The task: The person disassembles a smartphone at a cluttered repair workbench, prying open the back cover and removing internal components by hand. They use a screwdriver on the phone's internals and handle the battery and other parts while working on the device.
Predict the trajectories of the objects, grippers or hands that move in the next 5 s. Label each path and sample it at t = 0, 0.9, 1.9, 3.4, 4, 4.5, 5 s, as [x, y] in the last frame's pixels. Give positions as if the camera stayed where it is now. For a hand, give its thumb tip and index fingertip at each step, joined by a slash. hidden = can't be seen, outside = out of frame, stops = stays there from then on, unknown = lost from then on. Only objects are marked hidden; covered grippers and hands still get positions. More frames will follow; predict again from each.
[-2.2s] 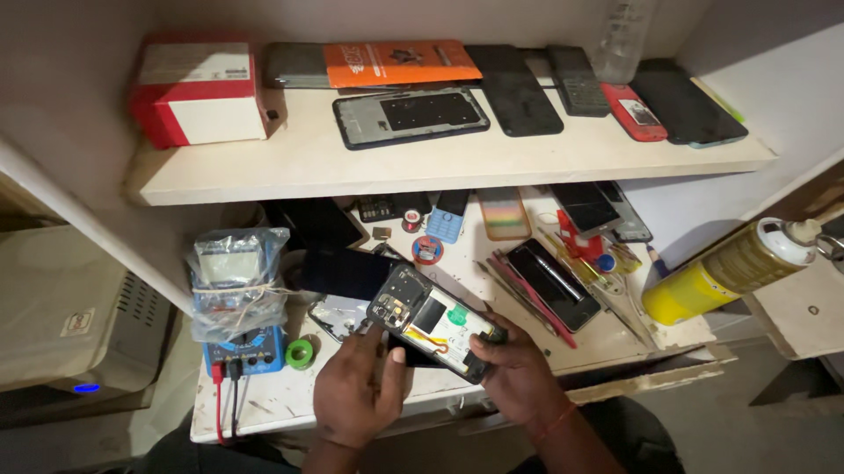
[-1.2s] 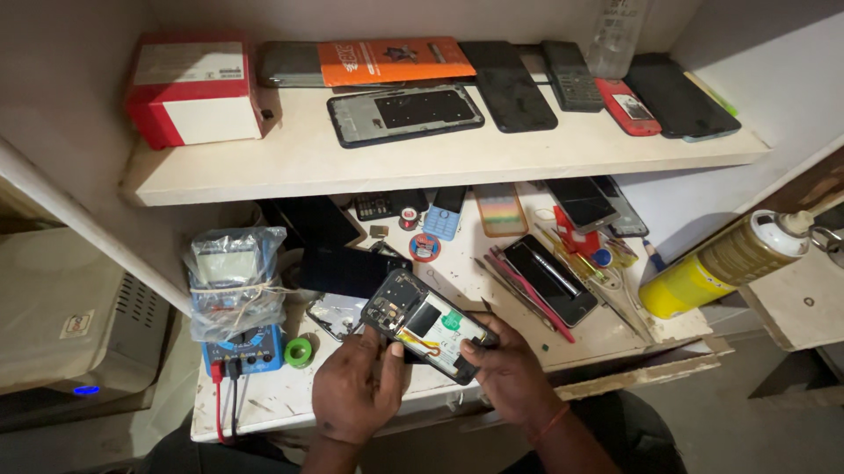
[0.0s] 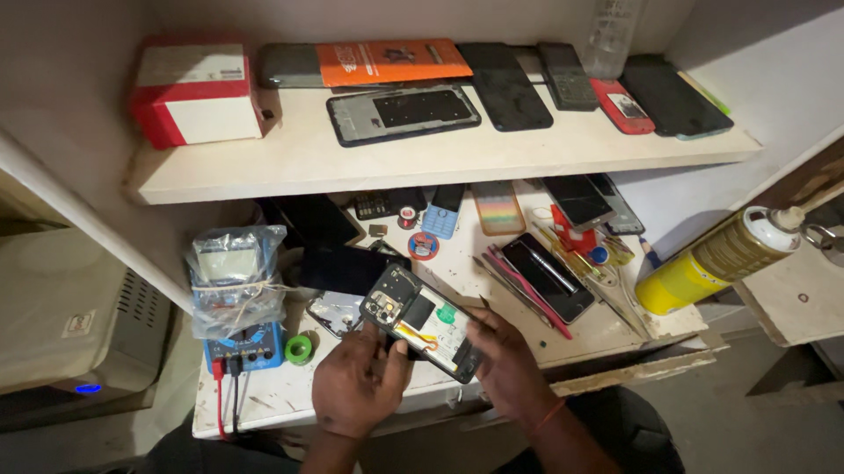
smartphone with back cover removed: [425, 323] [421, 323] [426, 325] [463, 299] [448, 319] [443, 327] [443, 327]
left hand: [402, 345]/[384, 334] [393, 338]/[378, 321] [409, 361]/[370, 308] [408, 337]/[424, 321] [434, 362]/[439, 335] [433, 363]/[440, 343] [434, 358]/[425, 299]
right hand: [472, 325]/[455, 312] [492, 314]/[450, 309] [472, 326]/[465, 311] [491, 270]/[470, 265] [455, 276]/[436, 276] [444, 285]/[428, 285] [443, 283]/[422, 284]

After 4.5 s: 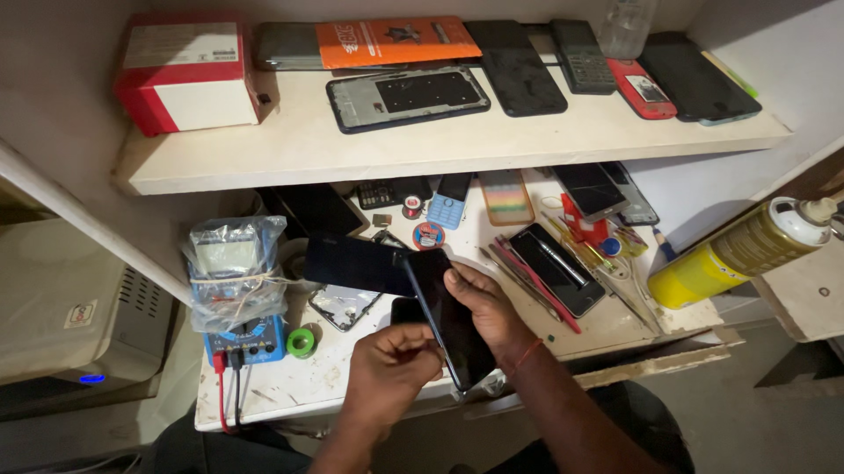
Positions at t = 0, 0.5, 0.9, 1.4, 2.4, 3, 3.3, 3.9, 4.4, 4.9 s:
smartphone with back cover removed: [448, 319] [448, 319] [448, 321] [449, 323] [453, 319] [472, 314] [475, 315] stops
left hand: [438, 356]/[445, 335] [439, 350]/[430, 291] [431, 335]/[427, 280] [418, 301]/[417, 256] [393, 267]/[402, 262] [409, 290]/[421, 275] [410, 301]/[420, 279] [417, 294]/[428, 282] [414, 294]/[429, 288] [415, 303]/[430, 295]
right hand: [449, 276]/[433, 275] [449, 274]/[427, 274] [442, 277]/[425, 273] [445, 277]/[436, 269] [446, 279]/[428, 260] [442, 282]/[429, 277] [435, 292]/[430, 292] [440, 298]/[440, 296] [441, 307]/[436, 299] [439, 307]/[447, 302]

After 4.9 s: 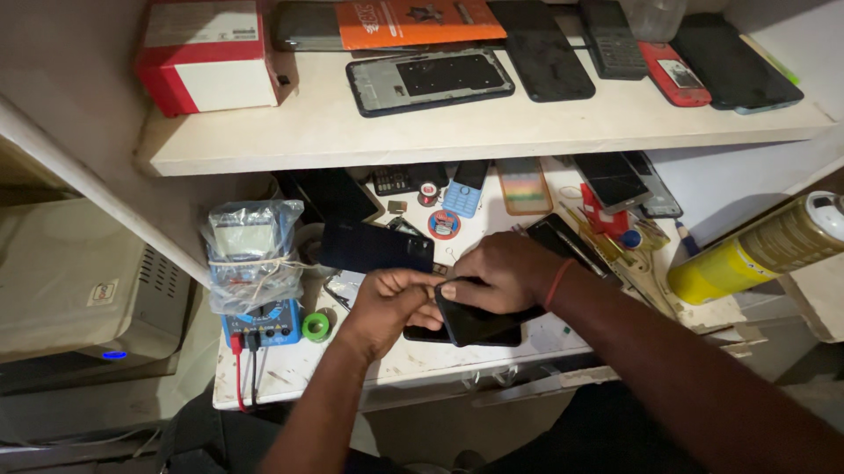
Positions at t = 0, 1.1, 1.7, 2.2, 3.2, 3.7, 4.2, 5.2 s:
smartphone with back cover removed: [491, 308] [492, 295] [495, 292] [496, 294] [463, 324] [415, 324] [450, 317] [465, 322]
small silver screwdriver: [580, 253] [580, 253] [580, 253] [580, 253] [580, 253] hidden hidden [490, 264]
left hand: [428, 291]/[443, 284] [446, 295]/[456, 275] [444, 298]/[454, 272] [454, 265]/[443, 235] [423, 277]/[433, 279] [377, 278]/[387, 274] [416, 270]/[429, 267] [446, 274]/[451, 273]
right hand: [453, 296]/[461, 291] [439, 261]/[456, 264] [442, 256]/[464, 269] [500, 240]/[457, 275] [452, 274]/[412, 312] [528, 247]/[520, 252] [577, 254]/[582, 253] [486, 273]/[486, 263]

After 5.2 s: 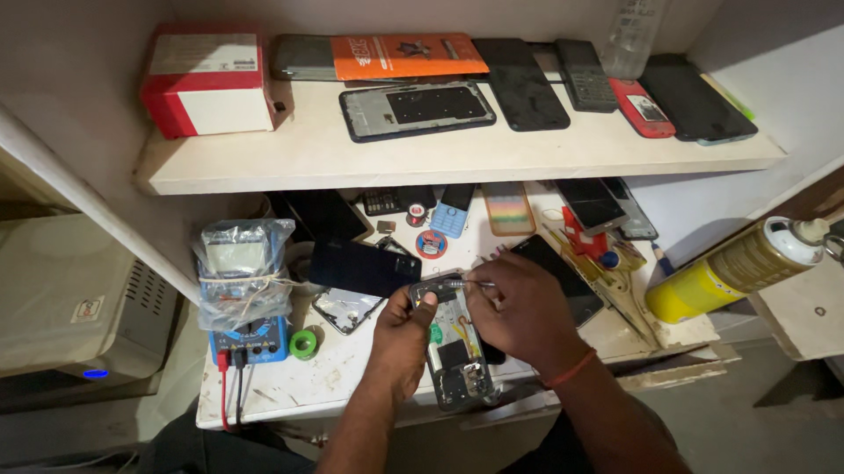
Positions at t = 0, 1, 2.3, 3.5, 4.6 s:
right hand: [472, 291]/[472, 282] [452, 288]/[470, 290] [465, 283]/[471, 285] [464, 289]/[467, 275] [484, 295]/[477, 284]

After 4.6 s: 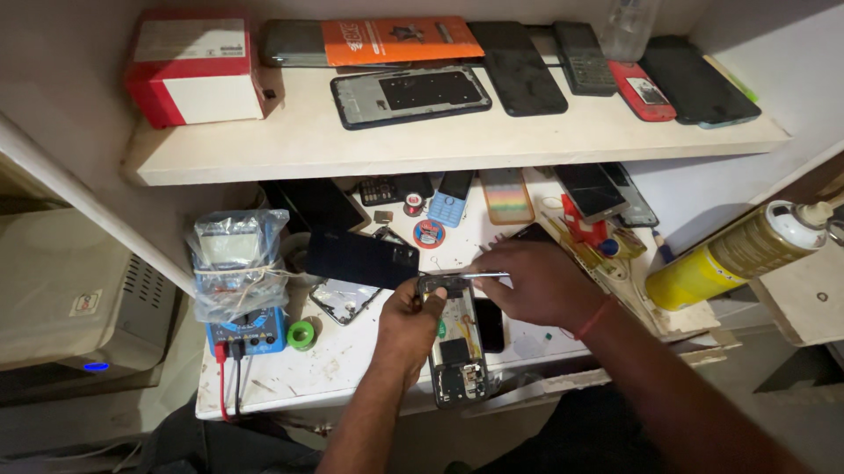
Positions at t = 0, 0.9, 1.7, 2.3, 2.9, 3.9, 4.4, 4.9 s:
smartphone with back cover removed: [452, 338] [506, 268] [509, 255] [503, 304] [496, 304] [502, 288] [432, 316] [436, 315]
small silver screwdriver: [480, 275] [530, 280] [539, 277] [545, 276] [539, 276] [548, 266] [550, 259] [551, 252]
left hand: [444, 291]/[446, 288] [462, 287]/[479, 291] [468, 292]/[483, 293] [468, 290]/[465, 266] [455, 289]/[432, 295] [418, 236]/[429, 228] [410, 277]/[445, 270] [371, 280]/[442, 269]
right hand: [482, 284]/[476, 273] [525, 302]/[538, 293] [526, 280]/[534, 273] [530, 322]/[510, 292] [523, 322]/[530, 308] [524, 305]/[529, 292] [522, 276]/[520, 269] [464, 341]/[461, 293]

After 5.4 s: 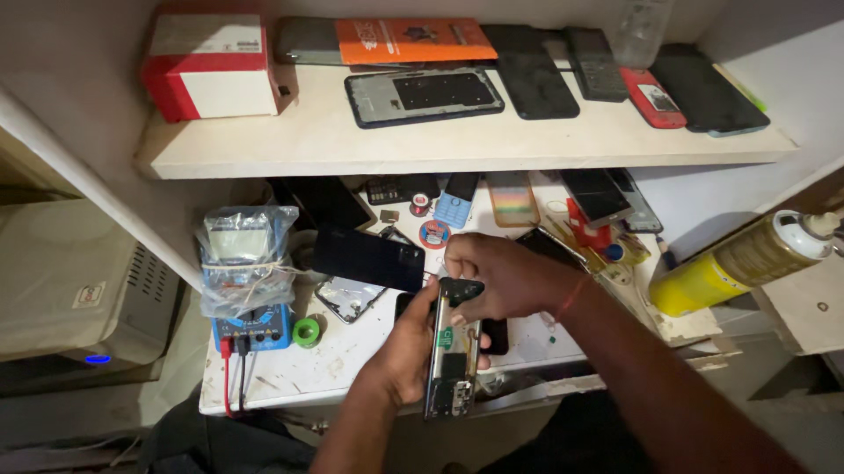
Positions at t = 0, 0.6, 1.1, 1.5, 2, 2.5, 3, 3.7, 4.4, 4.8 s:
smartphone with back cover removed: [455, 346] [446, 353] [447, 348] [449, 350] [444, 349] [446, 343] [445, 322] stops
left hand: [433, 279]/[481, 315] [432, 291]/[477, 326] [435, 287]/[488, 328] [440, 285]/[489, 333] [429, 278]/[486, 324] [408, 273]/[475, 304] [390, 256]/[458, 268] [389, 261]/[460, 275] stops
right hand: [459, 322]/[464, 281] [456, 327]/[483, 287] [442, 319]/[454, 281] [451, 319]/[460, 282] [454, 308]/[448, 288] [463, 279]/[462, 278] [476, 265]/[482, 273] [453, 318]/[468, 323] [460, 314]/[466, 336] [460, 311]/[461, 342]

